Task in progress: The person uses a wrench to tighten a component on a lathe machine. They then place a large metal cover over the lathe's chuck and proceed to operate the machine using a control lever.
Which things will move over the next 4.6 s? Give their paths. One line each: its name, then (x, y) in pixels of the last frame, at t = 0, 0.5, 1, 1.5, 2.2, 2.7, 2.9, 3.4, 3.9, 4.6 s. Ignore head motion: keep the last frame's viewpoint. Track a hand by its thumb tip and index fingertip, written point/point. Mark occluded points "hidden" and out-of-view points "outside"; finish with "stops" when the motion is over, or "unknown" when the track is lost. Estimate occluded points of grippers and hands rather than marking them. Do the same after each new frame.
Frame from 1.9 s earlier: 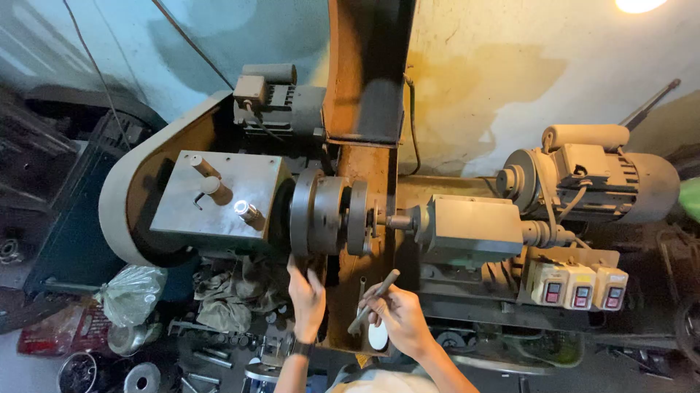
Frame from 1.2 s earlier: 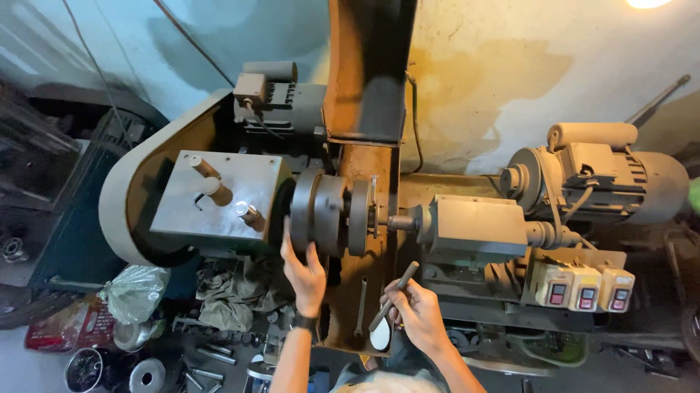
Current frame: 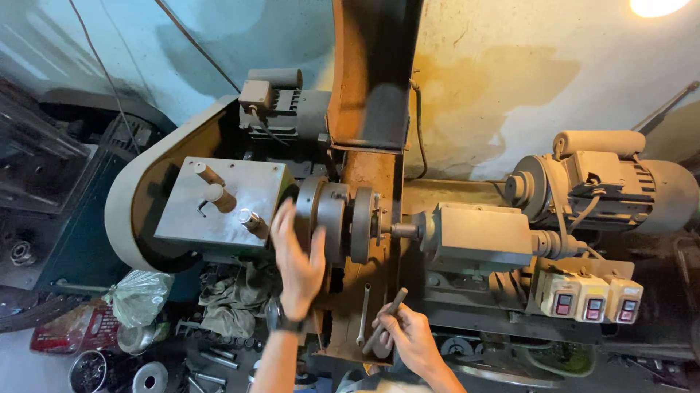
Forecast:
metal rod: (385, 320) (416, 180) (401, 151) (382, 300) (382, 313) (382, 311) (381, 308) (369, 328) (331, 352) (374, 324)
metal handwheel with crank: (269, 375) (269, 375) (269, 375) (269, 375) (269, 375) (269, 375) (269, 375) (269, 375) (282, 383) (271, 389)
left hand: (320, 229)/(290, 206) (323, 175)/(307, 185) (325, 176)/(307, 186) (316, 211)/(298, 192) (319, 193)/(304, 183) (316, 230)/(295, 211) (327, 174)/(309, 166) (303, 306)/(289, 290) (271, 363)/(257, 377) (324, 203)/(303, 185)
right hand: (385, 315)/(380, 317) (423, 176)/(414, 177) (400, 146)/(397, 146) (380, 298)/(377, 296) (379, 313)/(377, 315) (378, 309)/(377, 312) (376, 305)/(375, 309) (364, 325)/(366, 330) (324, 357)/(328, 358) (369, 322)/(370, 328)

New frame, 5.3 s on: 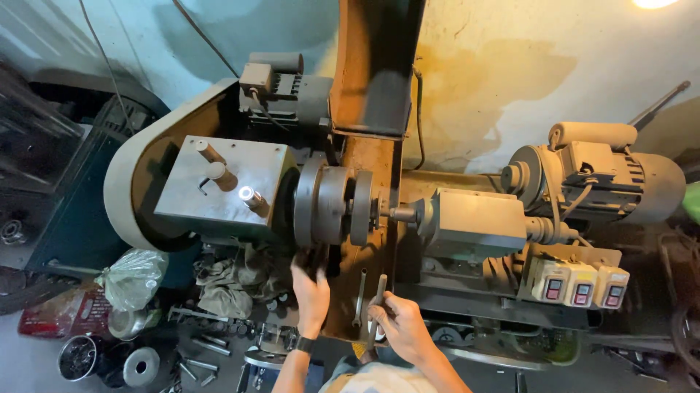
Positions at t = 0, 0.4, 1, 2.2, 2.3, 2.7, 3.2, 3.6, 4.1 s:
metal rod: (376, 309) (373, 307) (355, 325) (383, 303) (386, 302) (376, 307) (375, 306) (386, 306) hidden
left hand: (319, 268)/(302, 251) (326, 163)/(306, 164) (272, 342)/(257, 341) (330, 160)/(313, 159) (323, 158)/(306, 166) (315, 263)/(299, 246) (324, 174)/(308, 165) (320, 272)/(304, 253) (327, 157)/(310, 157)
right hand: (371, 308)/(371, 310) (367, 307)/(368, 310) (350, 327)/(354, 330) (376, 304)/(377, 308) (382, 302)/(381, 305) (371, 308)/(372, 313) (368, 307)/(371, 309) (381, 306)/(381, 309) (377, 303)/(365, 293)

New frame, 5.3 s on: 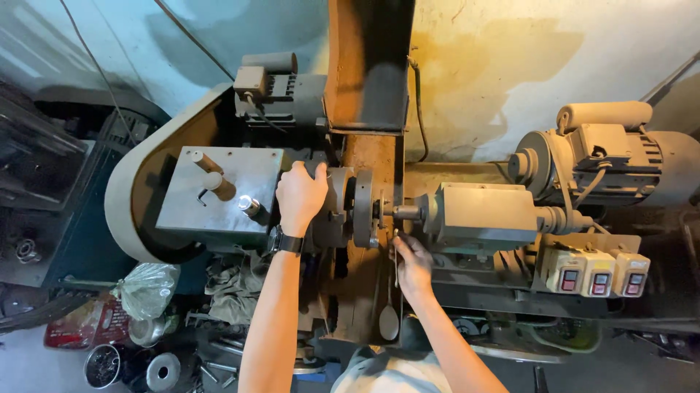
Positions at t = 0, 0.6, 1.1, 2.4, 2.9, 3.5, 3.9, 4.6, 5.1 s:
metal rod: hidden hidden hidden hidden hidden hidden hidden (380, 287) (387, 304)
steel wrench: (396, 257) (386, 246) (395, 252) (390, 234) (397, 248) (385, 238) (384, 268) (365, 286) (365, 286)
left hand: (323, 165)/(303, 171) (323, 165)/(304, 171) (318, 169)/(302, 170) (318, 180)/(303, 171) (318, 231)/(295, 214) (319, 190)/(302, 176) (318, 186)/(300, 173) (317, 178)/(302, 171) (313, 200)/(298, 183)
right hand: (399, 241)/(398, 235) (388, 234)/(386, 231) (398, 239)/(396, 239) (391, 231)/(390, 226) (401, 240)/(397, 238) (389, 233)/(385, 233) (392, 245)/(392, 244) (376, 289)/(376, 281) (377, 311)/(374, 306)

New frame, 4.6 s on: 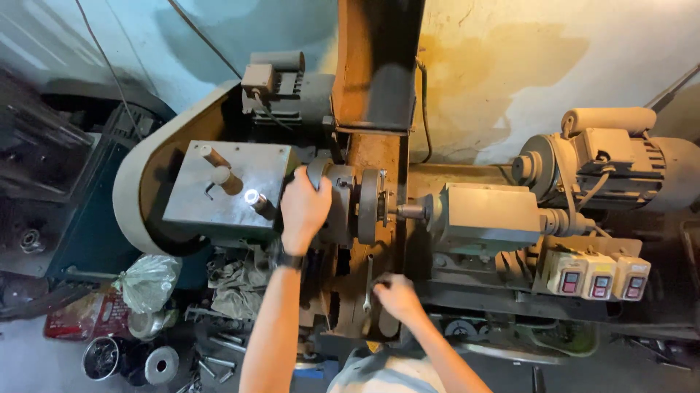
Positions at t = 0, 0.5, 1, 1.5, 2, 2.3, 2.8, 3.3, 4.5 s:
metal rod: (381, 284) (389, 301) (390, 304) (386, 308) (339, 318) (340, 326) stops
metal handwheel with crank: (304, 359) (304, 359) (304, 359) (304, 359) (287, 362) (285, 371) (286, 360) (288, 360) (292, 352)
left hand: (324, 173)/(309, 165) (320, 195)/(306, 177) (326, 181)/(305, 163) (316, 252)/(297, 236) (254, 358)/(260, 367) (311, 387)/(310, 390) (318, 375)/(320, 368) (316, 374)/(320, 373) (265, 344)/(261, 350)
right hand: (377, 286)/(377, 279) (379, 308)/(376, 302) (382, 310)/(377, 313) (378, 313)/(375, 314) (336, 331)/(337, 332) (333, 339)/(333, 337) (337, 339)/(336, 336) (330, 334)/(330, 333) (332, 335)/(331, 333)

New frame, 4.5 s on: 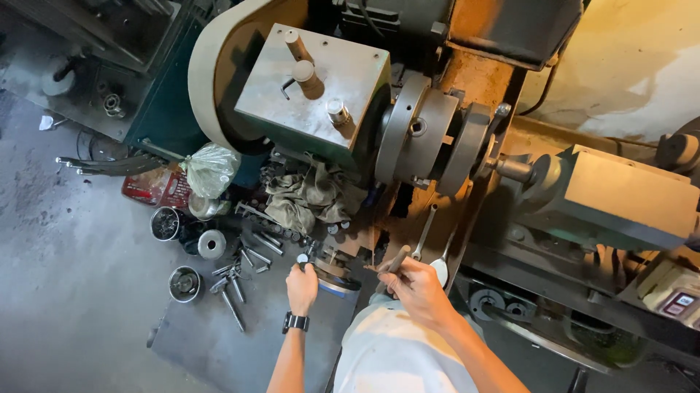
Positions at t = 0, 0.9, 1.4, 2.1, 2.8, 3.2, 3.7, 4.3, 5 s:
metal rod: (392, 270) (397, 272) (448, 258) (462, 251) (462, 278) (419, 271) (406, 274) (445, 263) (438, 262)
round lathe chuck: (425, 136) (425, 136) (425, 136) (418, 140) (420, 149) (427, 140) (427, 140) (412, 148) (415, 144)
metal handwheel with crank: (332, 278) (331, 278) (354, 311) (354, 311) (354, 311) (330, 286) (331, 288) (391, 316) (391, 316)
left hand: (307, 263)/(302, 267) (310, 258)/(304, 271) (388, 189)/(390, 170) (391, 181)/(374, 156) (399, 171)/(379, 146) (314, 265)/(294, 269) (313, 272)/(305, 278) (425, 92)/(403, 82) (388, 198)/(362, 172)
right hand: (383, 277)/(383, 275) (388, 281)/(389, 278) (442, 263)/(435, 261) (455, 255)/(449, 255) (451, 279)/(447, 278) (411, 276)/(410, 275) (395, 283)/(397, 283) (435, 268)/(435, 271) (428, 267)/(428, 268)

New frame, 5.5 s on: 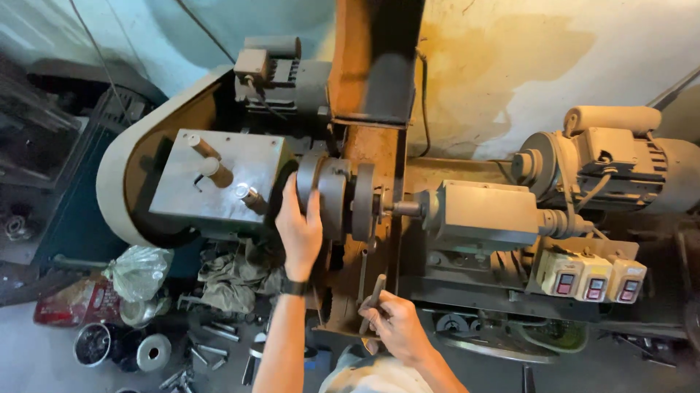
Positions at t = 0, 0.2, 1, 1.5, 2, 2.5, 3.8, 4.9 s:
metal rod: (372, 305) (365, 318) (351, 317) (372, 298) (379, 302) (373, 305) (331, 324) (370, 308)
metal handwheel with crank: (262, 349) (262, 349) (283, 359) (274, 392) (274, 392) (274, 392) (289, 357) (259, 355)
left hand: (314, 192)/(296, 173) (307, 255)/(288, 236) (272, 341)/(264, 353) (326, 197)/(306, 176) (315, 205)/(297, 185) (330, 170)/(306, 150) (271, 346)/(262, 355) (317, 189)/(302, 173)
right hand: (364, 311)/(366, 312) (360, 320)/(359, 318) (344, 325)/(346, 322) (365, 307)/(363, 306) (371, 309)/(373, 310) (364, 314)/(367, 315) (324, 332)/(325, 333) (361, 315)/(364, 317)

